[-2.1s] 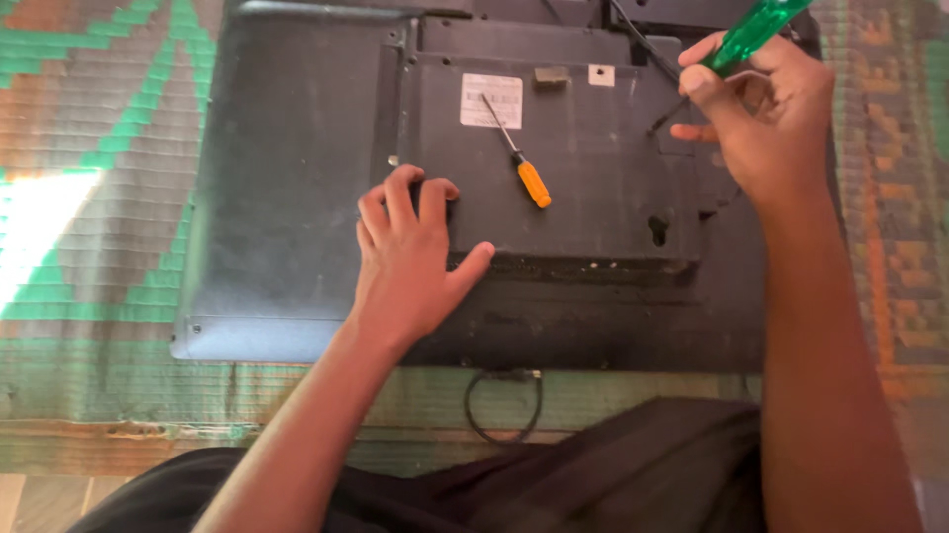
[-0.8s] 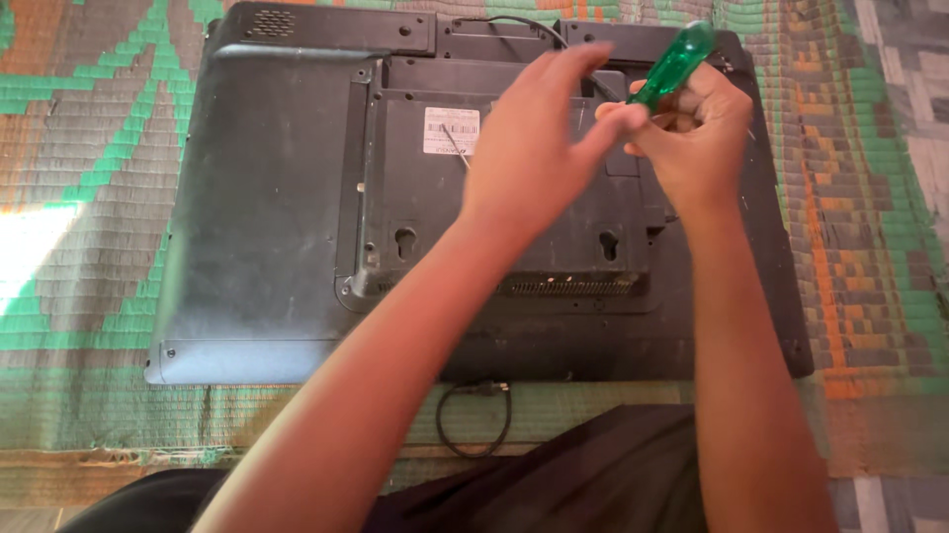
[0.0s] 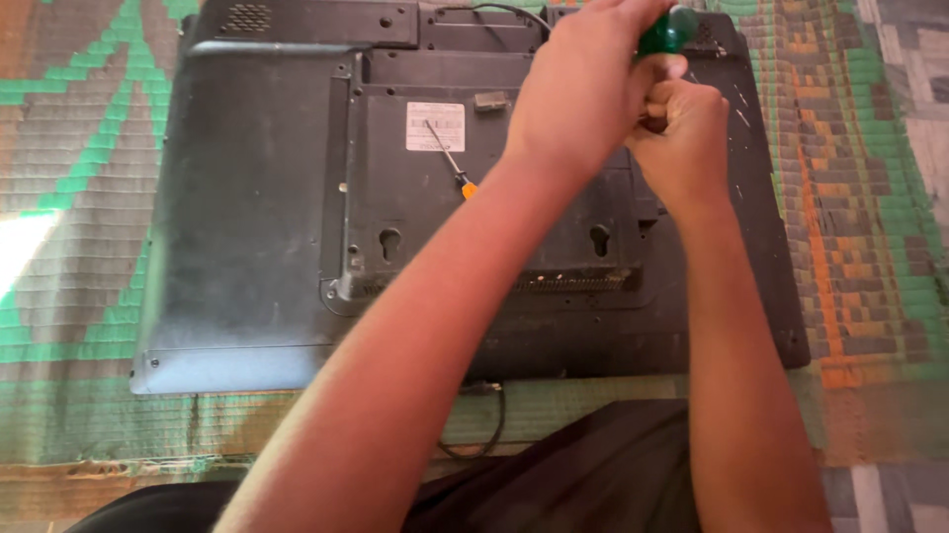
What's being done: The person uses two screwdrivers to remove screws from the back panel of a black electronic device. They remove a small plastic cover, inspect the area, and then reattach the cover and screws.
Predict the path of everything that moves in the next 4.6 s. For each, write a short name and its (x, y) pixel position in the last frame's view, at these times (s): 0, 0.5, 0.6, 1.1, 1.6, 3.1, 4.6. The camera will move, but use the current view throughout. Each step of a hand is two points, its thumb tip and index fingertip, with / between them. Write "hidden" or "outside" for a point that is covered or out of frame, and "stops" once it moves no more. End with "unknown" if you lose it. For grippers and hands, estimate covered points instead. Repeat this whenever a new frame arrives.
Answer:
green-handled screwdriver: (652, 59) (641, 73) (639, 77) (642, 68) (659, 66) (654, 59) (641, 51)
left hand: (674, 59)/(667, 7) (655, 57)/(654, 9) (648, 57)/(652, 19) (620, 59)/(642, 17) (683, 57)/(678, 25) (708, 63)/(652, 37) (677, 49)/(649, 12)
right hand: (620, 118)/(639, 127) (607, 116)/(619, 108) (599, 117)/(615, 105) (604, 109)/(620, 101) (613, 116)/(631, 112) (614, 114)/(626, 107) (612, 116)/(606, 97)

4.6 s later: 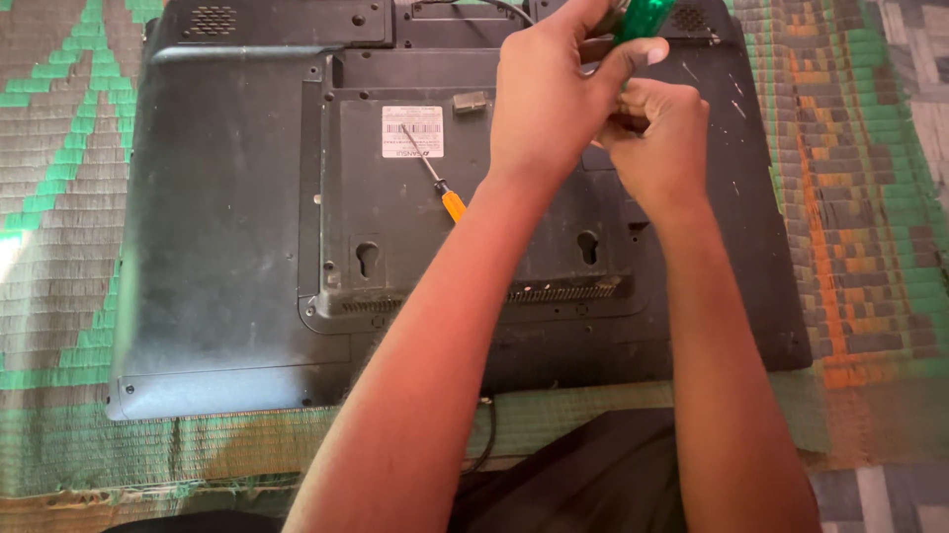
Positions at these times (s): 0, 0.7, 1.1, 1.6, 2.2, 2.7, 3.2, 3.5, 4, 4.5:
green-handled screwdriver: (623, 50) (619, 60) (627, 60) (620, 68) (640, 87) (621, 66) (617, 68) (614, 74) (616, 67) (621, 71)
left hand: (659, 49)/(629, 11) (665, 55)/(614, 35) (666, 72)/(609, 25) (648, 58)/(610, 23) (652, 106)/(634, 34) (633, 66)/(608, 33) (648, 22)/(629, 11) (641, 35)/(610, 25) (653, 46)/(603, 40) (650, 28)/(638, 17)
right hand: (597, 117)/(590, 98) (602, 90)/(645, 67) (608, 97)/(629, 81) (605, 94)/(621, 79) (639, 98)/(620, 76) (614, 56)/(640, 39) (606, 76)/(628, 56) (597, 84)/(630, 63) (622, 64)/(626, 66) (619, 87)/(616, 43)

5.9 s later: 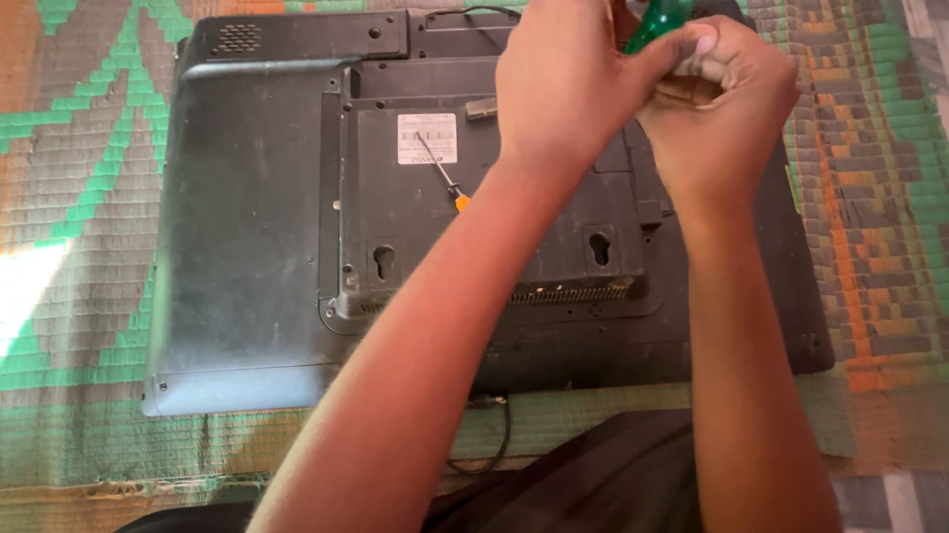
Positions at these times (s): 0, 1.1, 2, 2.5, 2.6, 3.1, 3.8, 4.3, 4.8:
green-handled screwdriver: (638, 53) (646, 58) (655, 61) (656, 63) (658, 64) (647, 59) (647, 54) (632, 56) (645, 52)
left hand: (700, 38)/(631, 12) (714, 48)/(671, 2) (705, 66)/(667, 13) (690, 68)/(678, 15) (690, 60)/(677, 5) (706, 62)/(667, 8) (680, 52)/(659, 7) (694, 42)/(681, 10) (678, 60)/(667, 22)
right hand: (633, 45)/(652, 65) (630, 68)/(650, 26) (631, 71)/(664, 58) (644, 99)/(652, 33) (643, 107)/(665, 31) (619, 72)/(652, 60) (609, 95)/(642, 45) (639, 91)/(633, 71) (611, 83)/(627, 35)

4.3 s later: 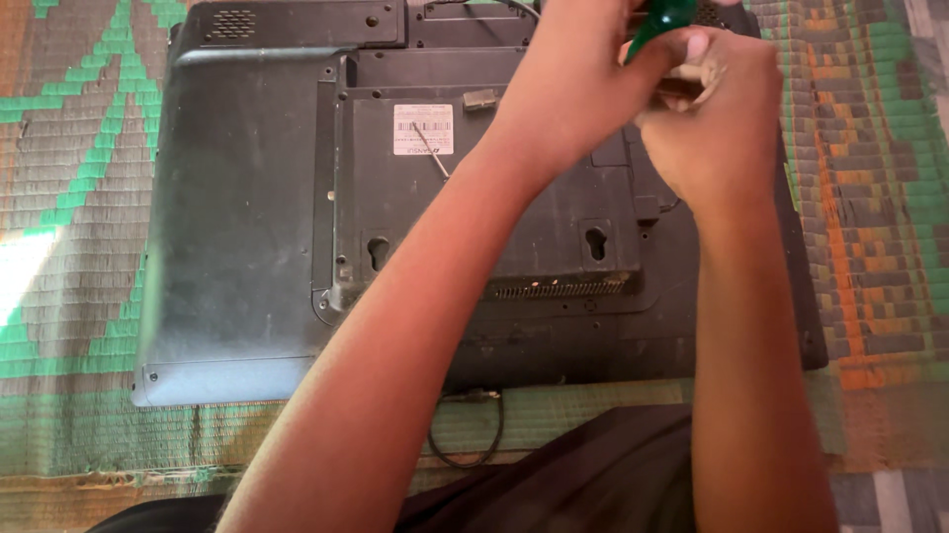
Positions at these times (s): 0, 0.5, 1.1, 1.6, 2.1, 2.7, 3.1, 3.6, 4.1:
green-handled screwdriver: (638, 52) (651, 47) (642, 49) (645, 54) (650, 56) (665, 49) (588, 64) (475, 71) (454, 100)
left hand: (701, 37)/(688, 5) (684, 56)/(673, 17) (670, 54)/(659, 12) (675, 62)/(672, 13) (684, 65)/(664, 19) (697, 62)/(689, 4) (605, 18)/(583, 3) (426, 30)/outside (387, 70)/(373, 47)
right hand: (645, 87)/(638, 67) (617, 78)/(633, 29) (636, 97)/(632, 32) (623, 83)/(643, 20) (626, 73)/(658, 41) (619, 84)/(643, 4) (611, 125)/(628, 45) (591, 152)/(595, 116) (569, 149)/(573, 133)

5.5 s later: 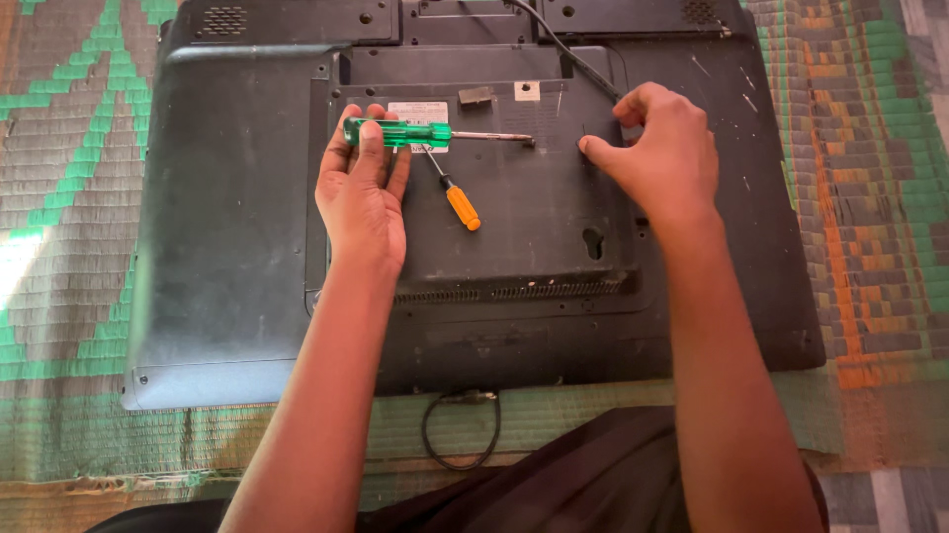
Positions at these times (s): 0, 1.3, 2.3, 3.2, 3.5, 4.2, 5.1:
small black plastic cover: (605, 139) (634, 147) (646, 151) (539, 178) stops
left hand: (371, 130)/(355, 111) (392, 150)/(364, 113) (393, 150)/(370, 115) (386, 150)/(366, 130) (389, 150)/(373, 131) (392, 152)/(365, 128) (396, 152)/(376, 128)
right hand: (589, 149)/(623, 123) (630, 141)/(626, 120) (649, 139)/(651, 118) (571, 148)/(579, 116) (630, 136)/(619, 129) (627, 150)/(604, 145) (643, 158)/(606, 147)

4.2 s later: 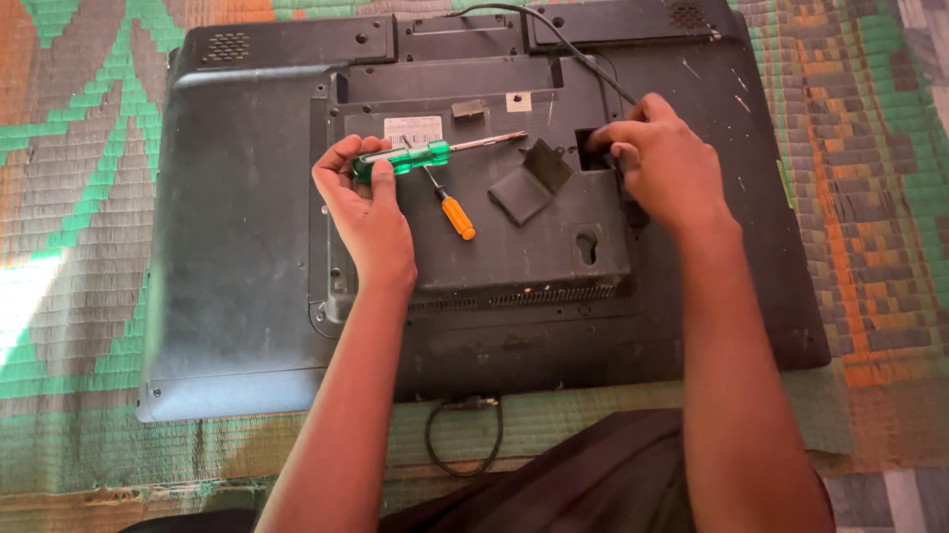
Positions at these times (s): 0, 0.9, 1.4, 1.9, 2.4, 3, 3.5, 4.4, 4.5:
small black plastic cover: (531, 182) (531, 182) (531, 182) (531, 182) (531, 182) (531, 182) (598, 123) (647, 144) (645, 146)
left hand: (385, 165)/(356, 142) (389, 164)/(367, 142) (391, 163)/(371, 144) stops
right hand: (618, 152)/(595, 148) (635, 159)/(598, 150) (639, 161)/(600, 147) (589, 139)/(609, 113) (585, 136)/(592, 108) (594, 99)/(610, 126) (619, 113)/(640, 105) (658, 137)/(676, 132) (655, 135)/(675, 131)

